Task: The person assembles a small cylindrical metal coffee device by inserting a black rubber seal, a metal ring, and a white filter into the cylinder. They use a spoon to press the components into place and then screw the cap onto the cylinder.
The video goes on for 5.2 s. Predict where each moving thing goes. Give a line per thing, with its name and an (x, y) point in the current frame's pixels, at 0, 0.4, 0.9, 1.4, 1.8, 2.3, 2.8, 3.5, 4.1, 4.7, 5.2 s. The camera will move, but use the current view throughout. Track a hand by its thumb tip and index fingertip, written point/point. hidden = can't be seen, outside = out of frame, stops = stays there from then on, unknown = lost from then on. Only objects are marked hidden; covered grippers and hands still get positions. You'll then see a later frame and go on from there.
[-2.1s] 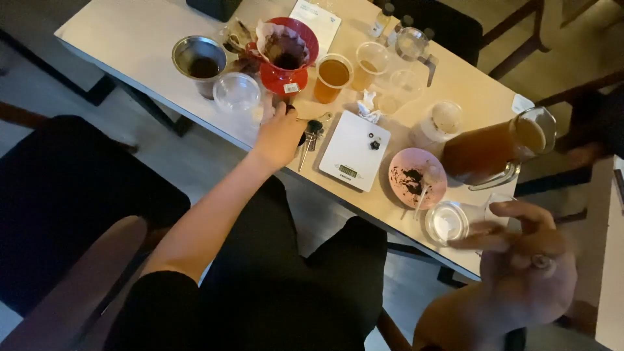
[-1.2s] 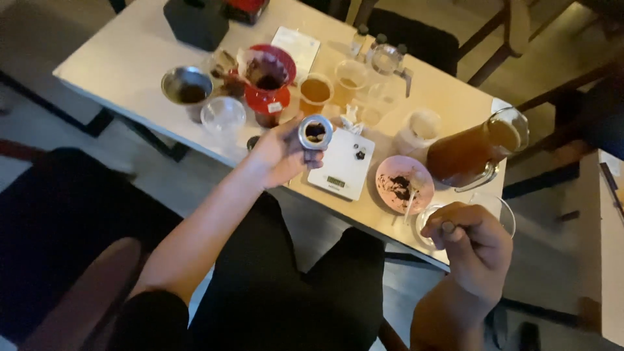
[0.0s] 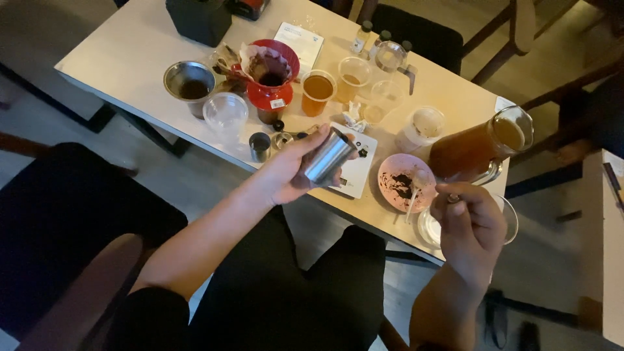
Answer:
steel cylindrical grinder body: (329, 156) (334, 187) (348, 205) (351, 200) (350, 188) (350, 193) (357, 200) (363, 196) (366, 196) (365, 201) (365, 203)
thin metal grinder shaft: (452, 199) (419, 211) (403, 219) (400, 213) (406, 203) (402, 210) (403, 209) (390, 198) (394, 195) stops
left hand: (326, 127)/(347, 140) (334, 171)/(358, 175) (342, 202)/(372, 186) (353, 208)/(372, 180) (354, 195)/(366, 162) (356, 179)/(370, 169) (355, 203)/(374, 176) (351, 194)/(369, 179) (355, 195)/(371, 183) (356, 192)/(367, 199) (359, 199)/(366, 200)
right hand: (460, 203)/(440, 190) (428, 211)/(427, 199) (431, 229)/(434, 220) (410, 218)/(419, 210) (418, 215)/(427, 206) (417, 223)/(428, 212) (404, 217)/(414, 203) (389, 212)/(393, 187) (400, 196)/(399, 192) stops

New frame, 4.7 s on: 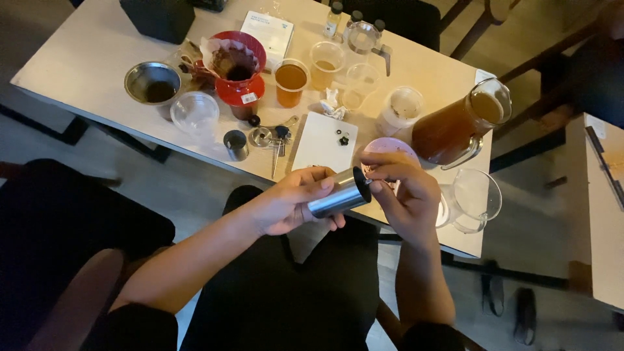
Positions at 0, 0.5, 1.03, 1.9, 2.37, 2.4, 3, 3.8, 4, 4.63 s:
steel cylindrical grinder body: (339, 193) (339, 195) (336, 198) (334, 198) (332, 198) (332, 198) (337, 201) (338, 190) (321, 171) (200, 84)
left hand: (328, 184)/(342, 190) (331, 192)/(341, 191) (337, 201)/(344, 188) (330, 176)/(354, 189) (331, 173)/(354, 187) (331, 173)/(354, 187) (339, 186)/(349, 191) (348, 197)/(354, 161) (321, 170)/(334, 137) (168, 77)/(187, 51)
right hand: (374, 182)/(370, 177) (373, 185)/(370, 179) (366, 192)/(368, 187) (366, 181)/(364, 175) (362, 184)/(358, 180) (362, 185)/(357, 181) (362, 188)/(356, 185) (372, 182)/(357, 177) (411, 188)/(361, 167) (393, 159)/(379, 179)

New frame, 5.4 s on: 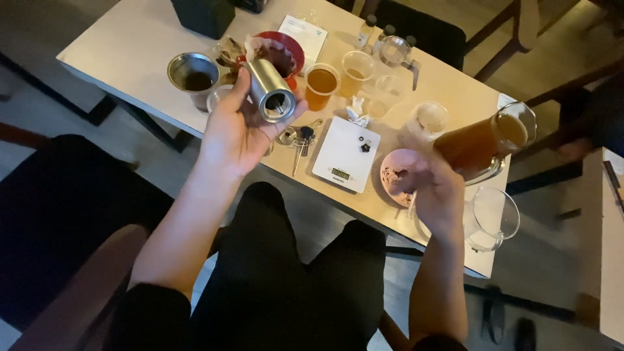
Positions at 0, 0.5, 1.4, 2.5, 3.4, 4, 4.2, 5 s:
steel cylindrical grinder body: (270, 90) (271, 94) (310, 122) (349, 173) (354, 175) (354, 174) (354, 174) (350, 166)
small metal ring washer: (361, 138) (361, 138) hidden (362, 180) (362, 184) hidden hidden hidden
left hand: (247, 75)/(261, 67) (245, 79)/(264, 69) (286, 95)/(307, 103) (335, 147)/(347, 161) (346, 145)/(346, 166) (344, 146)/(348, 166) (343, 148)/(345, 162) (335, 152)/(328, 148)
right hand: (420, 173)/(407, 147) (392, 156)/(394, 156) (361, 137)/(362, 135) (364, 184)/(370, 181) (364, 187)/(368, 181) (364, 189)/(368, 181) (363, 188)/(368, 182) (359, 183)/(368, 175)

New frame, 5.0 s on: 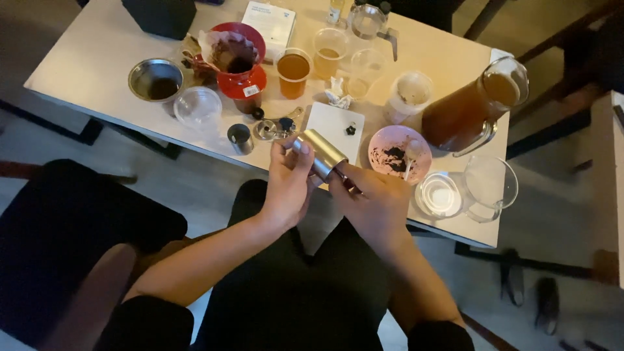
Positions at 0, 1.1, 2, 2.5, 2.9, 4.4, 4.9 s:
steel cylindrical grinder body: (321, 155) (325, 166) (326, 171) (328, 169) (318, 155) (264, 207) (256, 198)
dial probe thermometer with clip: (286, 126) hidden hidden hidden hidden (277, 127) (323, 172)
left hand: (303, 143)/(299, 139) (300, 138)/(327, 151) (304, 146)/(339, 158) (301, 147)/(329, 141) (290, 140)/(311, 126) (246, 185)/(255, 200) (238, 181)/(258, 187)
right hand: (332, 173)/(339, 163) (344, 179)/(343, 164) (338, 200)/(344, 184) (357, 254)/(362, 259) (394, 245)/(379, 248) (279, 138)/(286, 130) (327, 183)/(335, 140)

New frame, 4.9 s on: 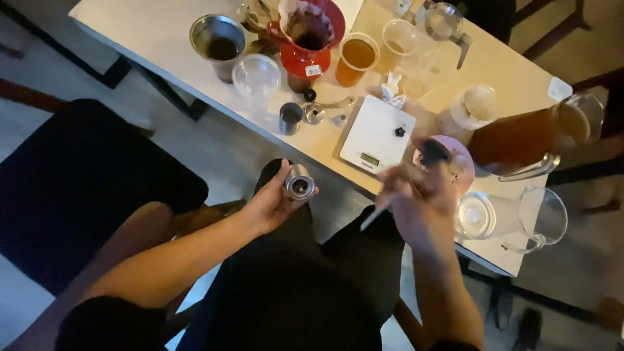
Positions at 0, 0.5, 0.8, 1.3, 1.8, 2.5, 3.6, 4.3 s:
steel cylindrical grinder body: (298, 182) (341, 201) (383, 200) (405, 195) (402, 191) (415, 198) (425, 213) (427, 214)
dial probe thermometer with clip: (409, 178) (454, 253) (455, 248) (487, 262) (490, 260) (494, 278) (511, 316) (505, 310)
left hand: (285, 162)/(301, 171) (318, 174)/(351, 188) (362, 174)/(392, 181) (387, 161)/(417, 172) (380, 159)/(417, 174) (388, 169)/(439, 189) (398, 186)/(447, 200) (398, 188)/(444, 197)
right hand: (403, 188)/(425, 146) (475, 247)/(416, 219) (456, 252)/(432, 210) (456, 244)/(497, 239) (468, 245)/(493, 236) (462, 258)/(452, 234) (470, 290)/(532, 315) (470, 289)/(523, 311)

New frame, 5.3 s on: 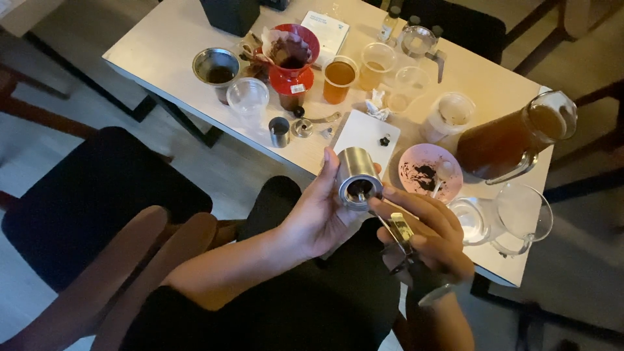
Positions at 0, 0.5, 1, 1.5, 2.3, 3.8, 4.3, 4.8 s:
steel cylindrical grinder body: (358, 178) (359, 176) (335, 171) (283, 205) (271, 184) (268, 177) (266, 181) (264, 182)
dial probe thermometer with clip: (407, 246) (406, 240) (422, 210) (381, 168) (319, 138) stops
left hand: (331, 156)/(371, 163) (329, 150)/(368, 157) (309, 148)/(341, 153) (266, 184)/(285, 197) (259, 165)/(275, 177) (255, 158)/(275, 173) (258, 163)/(276, 177) (260, 162)/(277, 179)
right hand: (370, 246)/(397, 241) (370, 244)/(396, 236) (442, 197)/(395, 178) (357, 166)/(352, 180) (307, 142)/(319, 144) (180, 247)/(199, 247) unknown

